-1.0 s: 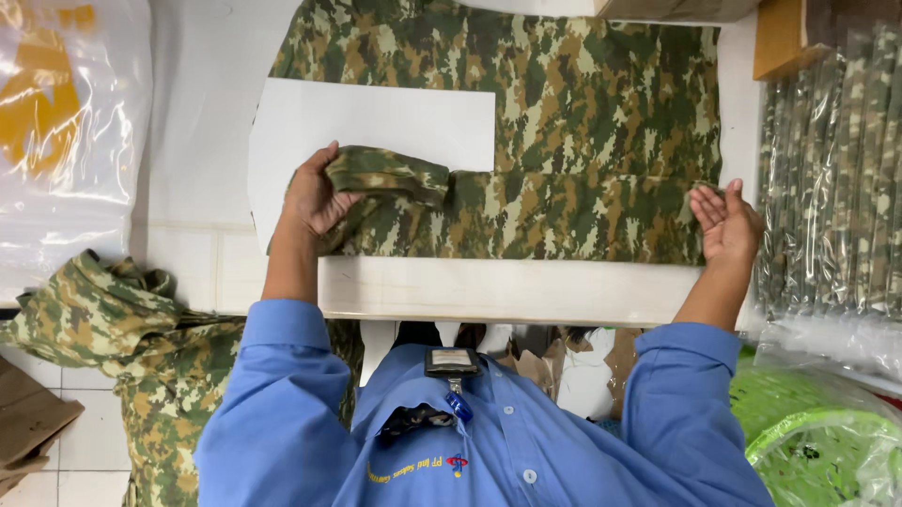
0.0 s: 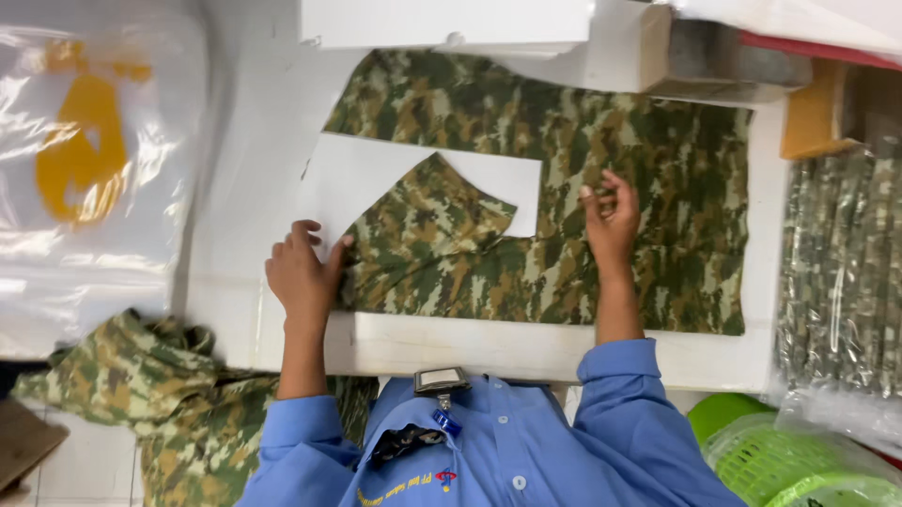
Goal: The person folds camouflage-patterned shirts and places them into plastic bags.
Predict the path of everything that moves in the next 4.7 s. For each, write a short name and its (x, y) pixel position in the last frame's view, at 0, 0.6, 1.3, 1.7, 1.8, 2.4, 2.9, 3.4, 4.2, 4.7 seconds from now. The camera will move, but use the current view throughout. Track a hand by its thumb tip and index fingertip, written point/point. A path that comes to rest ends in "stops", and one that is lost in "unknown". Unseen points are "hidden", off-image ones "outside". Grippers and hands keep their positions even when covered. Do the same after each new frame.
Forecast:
camouflage shirt: (550, 204) (547, 212) (534, 261) (509, 273) (514, 274) (503, 283) (496, 272) (511, 270) (498, 262) (497, 258)
left hand: (351, 238)/(319, 230) (377, 93)/(353, 83) (372, 205)/(329, 175) (397, 322)/(411, 323) (370, 347)/(389, 357) (333, 283)/(329, 288) (323, 282)/(324, 285) (323, 255)/(329, 264) (320, 260)/(320, 253) (330, 256)/(325, 251)
right hand: (588, 192)/(606, 175) (735, 119)/(746, 114) (749, 228)/(763, 204) (689, 219)/(709, 201) (659, 204)/(680, 182) (349, 272)/(348, 260) (351, 263)/(358, 246) (344, 267)/(337, 269) (766, 160)/(784, 141) (673, 17)/outside

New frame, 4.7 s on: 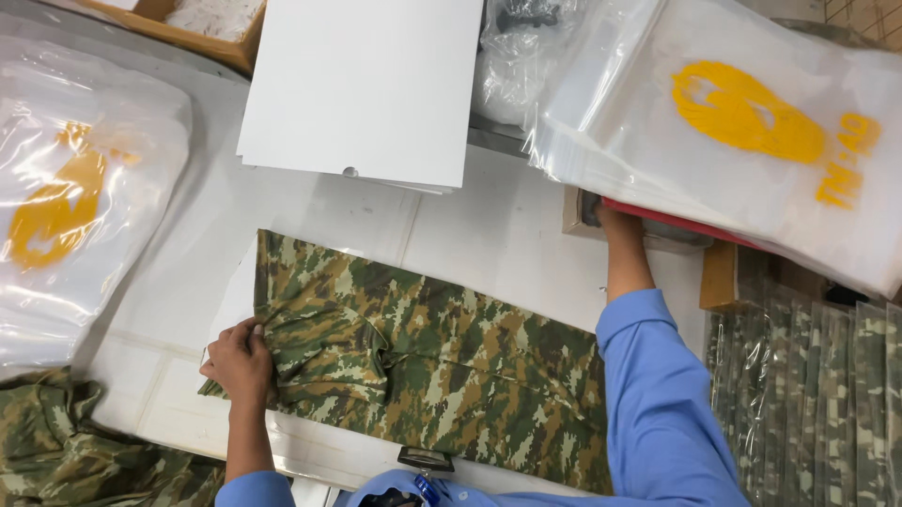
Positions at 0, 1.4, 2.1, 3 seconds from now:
camouflage shirt: (423, 359) (416, 362) (328, 365) (340, 360)
small clear plastic clip: hidden (385, 319) (232, 324) (244, 324)
left hand: (259, 330)/(257, 324) (253, 332)/(242, 332) (235, 336)/(225, 343) (238, 334)/(229, 346)
right hand: (595, 179)/(596, 163) (394, 298)/(396, 297) (238, 313)/(240, 319) (251, 313)/(245, 323)

